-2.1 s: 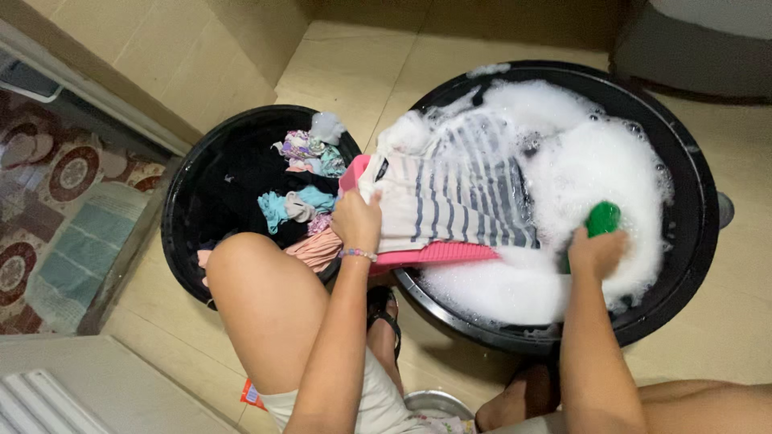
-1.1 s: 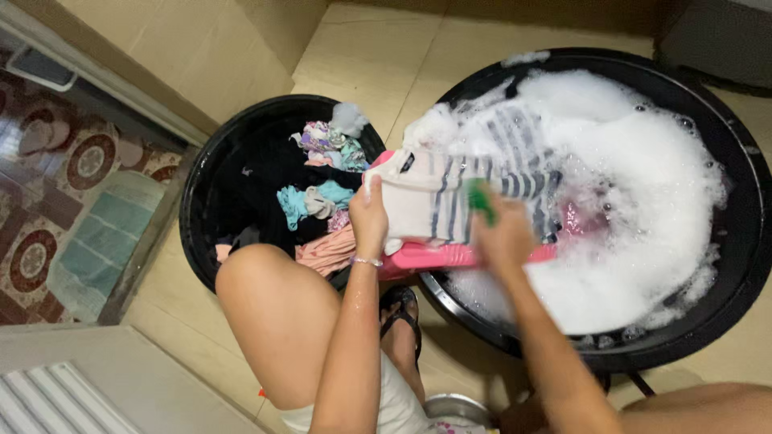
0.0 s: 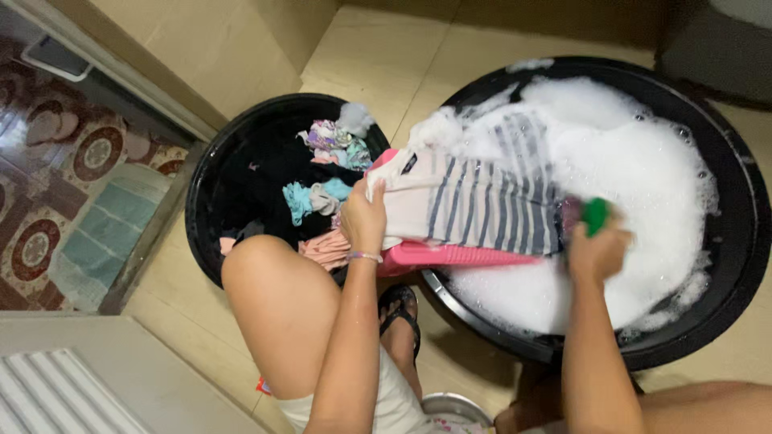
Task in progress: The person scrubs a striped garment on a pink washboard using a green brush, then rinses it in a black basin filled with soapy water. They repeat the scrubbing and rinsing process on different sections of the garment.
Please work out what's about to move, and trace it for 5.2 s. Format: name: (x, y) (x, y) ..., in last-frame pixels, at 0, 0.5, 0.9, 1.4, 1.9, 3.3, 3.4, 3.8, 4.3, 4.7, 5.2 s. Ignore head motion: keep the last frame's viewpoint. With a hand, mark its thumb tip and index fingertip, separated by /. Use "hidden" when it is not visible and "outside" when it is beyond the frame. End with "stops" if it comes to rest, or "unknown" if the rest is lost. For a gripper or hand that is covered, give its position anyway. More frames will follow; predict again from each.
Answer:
white and grey striped garment: (473, 195) (467, 195) (479, 191) (472, 191) (478, 179) (483, 189) (472, 194) (474, 197) (456, 192) (471, 195) (468, 195)
green scrub brush: (594, 218) (504, 189) (536, 201) (508, 180) (470, 189) (457, 216) (511, 218) (563, 235) (521, 245) (612, 242) (546, 219)
left hand: (381, 183)/(370, 182) (423, 214)/(429, 183) (433, 224)/(434, 182) (435, 227)/(430, 194) (436, 225)/(433, 181) (432, 227)/(433, 180) (429, 226)/(431, 183) (406, 181)/(389, 181) (362, 146)/(352, 146) (428, 186)/(438, 174) (429, 195)/(430, 169)
right hand: (583, 224)/(618, 208) (492, 207)/(512, 181) (516, 202)/(531, 184) (497, 197)/(505, 173) (479, 200)/(495, 191) (468, 233)/(471, 202) (495, 229)/(509, 201) (565, 221)/(567, 237) (520, 231)/(527, 233) (597, 249)/(626, 243) (531, 218)/(542, 198)

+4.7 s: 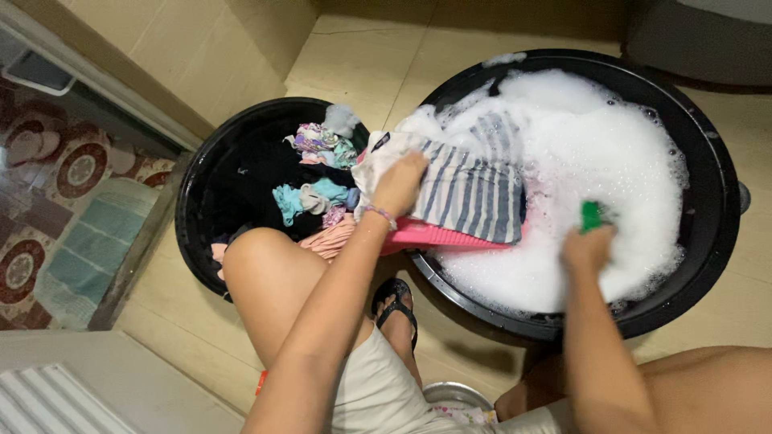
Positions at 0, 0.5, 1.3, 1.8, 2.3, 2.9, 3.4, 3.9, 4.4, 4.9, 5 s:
white and grey striped garment: (456, 183) (453, 184) (448, 179) (456, 179) (453, 183) (455, 190) (441, 191) (504, 147) (505, 222) (512, 211) (510, 207)
green scrub brush: (590, 221) (527, 202) (483, 169) (511, 169) (521, 194) (539, 230) (526, 226) (696, 125) (622, 255) (617, 212) (621, 217)
left hand: (414, 176)/(424, 165) (416, 186)/(416, 161) (420, 187)/(417, 159) (422, 187)/(419, 158) (420, 187)/(418, 160) (393, 163)/(392, 143) (354, 175)/(344, 181) (378, 110)/(385, 118) (414, 233)/(407, 229) (449, 186)/(431, 184) (443, 175)/(437, 182)
right hand: (576, 228)/(603, 222) (512, 201)/(522, 182) (480, 182)/(483, 154) (500, 179)/(509, 154) (505, 191)/(518, 159) (543, 210)/(555, 220) (525, 209)/(523, 219) (699, 103)/(693, 117) (606, 236)/(621, 260) (599, 215)/(637, 213) (604, 222)/(650, 219)

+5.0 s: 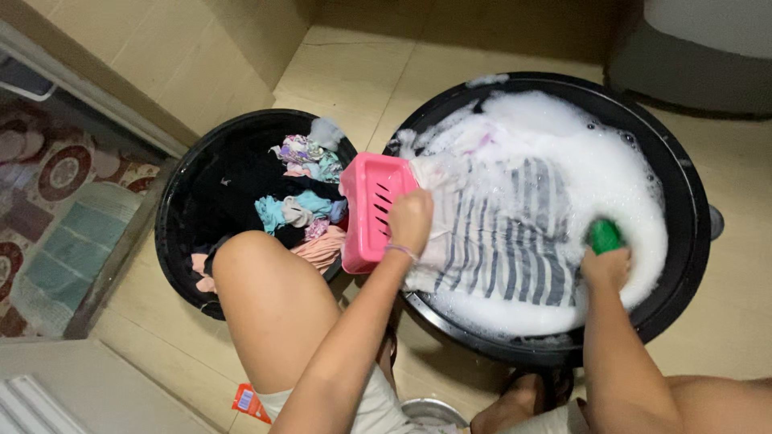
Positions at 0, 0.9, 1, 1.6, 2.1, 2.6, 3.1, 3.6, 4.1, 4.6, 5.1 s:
white and grey striped garment: (497, 229) (488, 219) (465, 220) (453, 221) (465, 230) (440, 218) (456, 199) (460, 195) (457, 191) (434, 211) (438, 212)
green scrub brush: (603, 239) (436, 201) (493, 209) (464, 200) (513, 219) (563, 219) (407, 193) (421, 192) (424, 190) (474, 200) (497, 211)
left hand: (432, 195)/(426, 202) (405, 186)/(399, 192) (404, 186)/(398, 192) (406, 189)/(402, 195) (443, 193)/(445, 201) (372, 186)/(369, 176) (367, 164)/(361, 162) (373, 166)/(365, 165) (373, 165)/(366, 166) (372, 168)/(366, 168) (372, 172)/(365, 170)
right hand: (587, 243)/(631, 241) (447, 214)/(449, 190) (483, 217)/(486, 197) (465, 211)/(469, 190) (511, 223)/(528, 202) (544, 230)/(575, 224) (416, 209)/(422, 180) (432, 216)/(432, 193) (432, 211)/(428, 189) (473, 220)/(470, 191) (490, 224)/(495, 201)

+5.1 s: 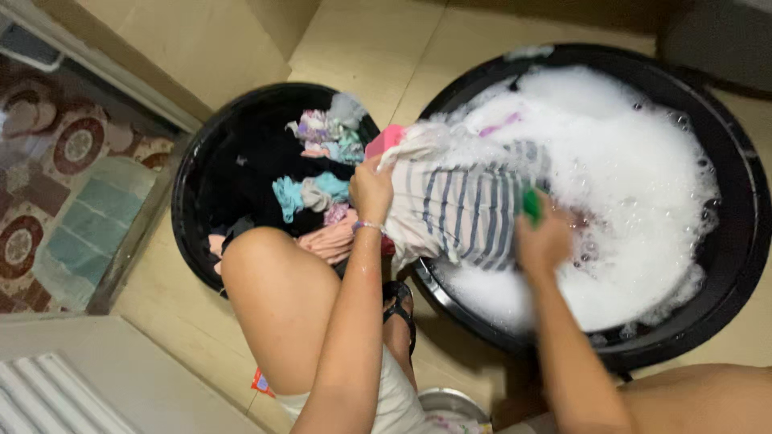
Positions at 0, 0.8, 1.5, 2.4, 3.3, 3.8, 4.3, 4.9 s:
white and grey striped garment: (464, 205) (470, 206) (502, 240) (483, 216) (480, 223) (479, 219) (482, 224) (509, 240)
green scrub brush: (531, 205) (543, 228) (601, 273) (510, 183) (531, 202) (538, 199) (542, 211) (605, 215)
left hand: (393, 160)/(386, 156) (402, 162)/(397, 165) (412, 204)/(409, 201) (425, 170)/(413, 171) (425, 172)/(413, 175) (426, 172)/(414, 175) (427, 173)/(414, 179) (446, 181)/(431, 165)
right hand: (522, 219)/(529, 193) (548, 214)/(552, 227) (598, 255)/(613, 274) (514, 203)/(521, 177) (509, 208)/(520, 179) (515, 204)/(527, 179) (543, 210)/(561, 189) (591, 214)/(634, 201)

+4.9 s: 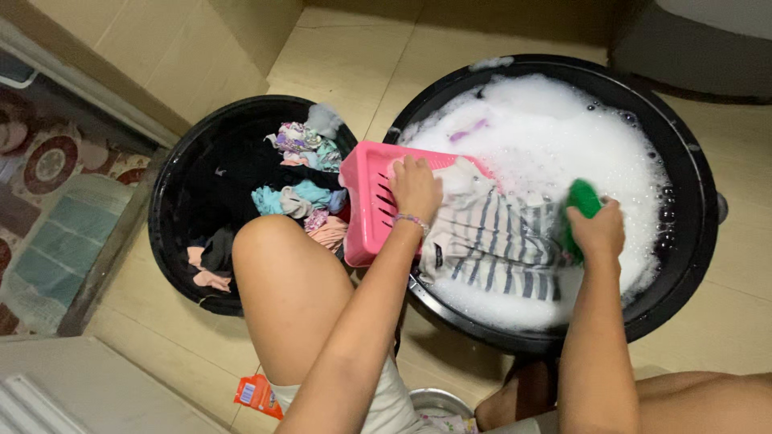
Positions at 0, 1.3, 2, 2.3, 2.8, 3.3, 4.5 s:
white and grey striped garment: (495, 235) (477, 218) (503, 227) (486, 219) (458, 208) (473, 194) (453, 195)
green scrub brush: (580, 211) (508, 182) (435, 185) (526, 197) (575, 194) (428, 167) (513, 159)
left hand: (434, 182)/(420, 167) (409, 175)/(408, 179) (412, 176)/(409, 181) (424, 171)/(419, 175) (390, 158)/(357, 155) (386, 149)/(376, 149) (385, 145)/(376, 145)
right hand: (567, 210)/(605, 197) (496, 186)/(510, 165) (448, 199)/(452, 168) (527, 203)/(544, 182) (555, 207)/(588, 201) (433, 189)/(443, 163) (504, 168)/(515, 145)

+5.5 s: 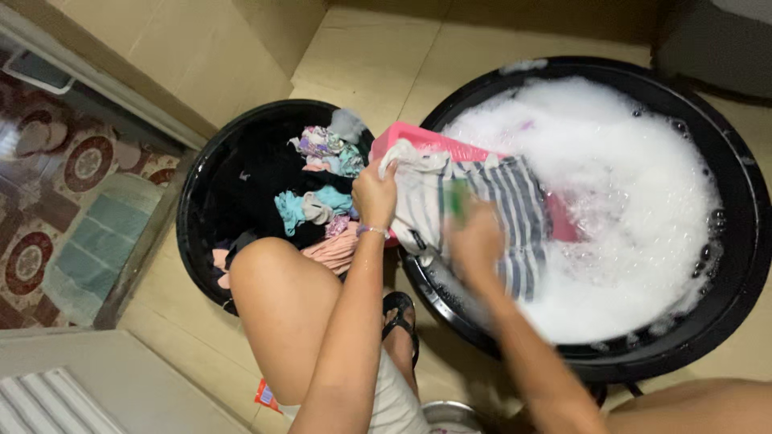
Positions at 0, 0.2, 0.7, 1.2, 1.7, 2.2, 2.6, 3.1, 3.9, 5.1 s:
white and grey striped garment: (482, 207) (468, 217) (478, 222) (473, 219) (472, 221) (469, 223) (500, 259) (504, 269) (571, 241) (591, 267)
green scrub brush: (457, 201) (504, 204) (604, 222) (541, 211) (544, 212) (544, 217) (447, 156) (414, 215) stops
left hand: (396, 160)/(387, 159) (395, 162)/(385, 161) (396, 165)/(387, 166) (397, 165)/(390, 164) (400, 167)/(391, 165) (403, 178)/(393, 177) (501, 237)/(498, 227) (530, 205)/(540, 201) (510, 125)/(505, 120) (562, 214)/(554, 219)
right hand: (463, 214)/(473, 203) (497, 221)/(501, 189) (582, 218)/(620, 213) (532, 214)/(550, 190) (528, 209)/(545, 184) (538, 208)/(556, 186) (448, 141)/(449, 142) (575, 171)/(546, 140) (653, 281)/(682, 292) (626, 266)/(630, 185)

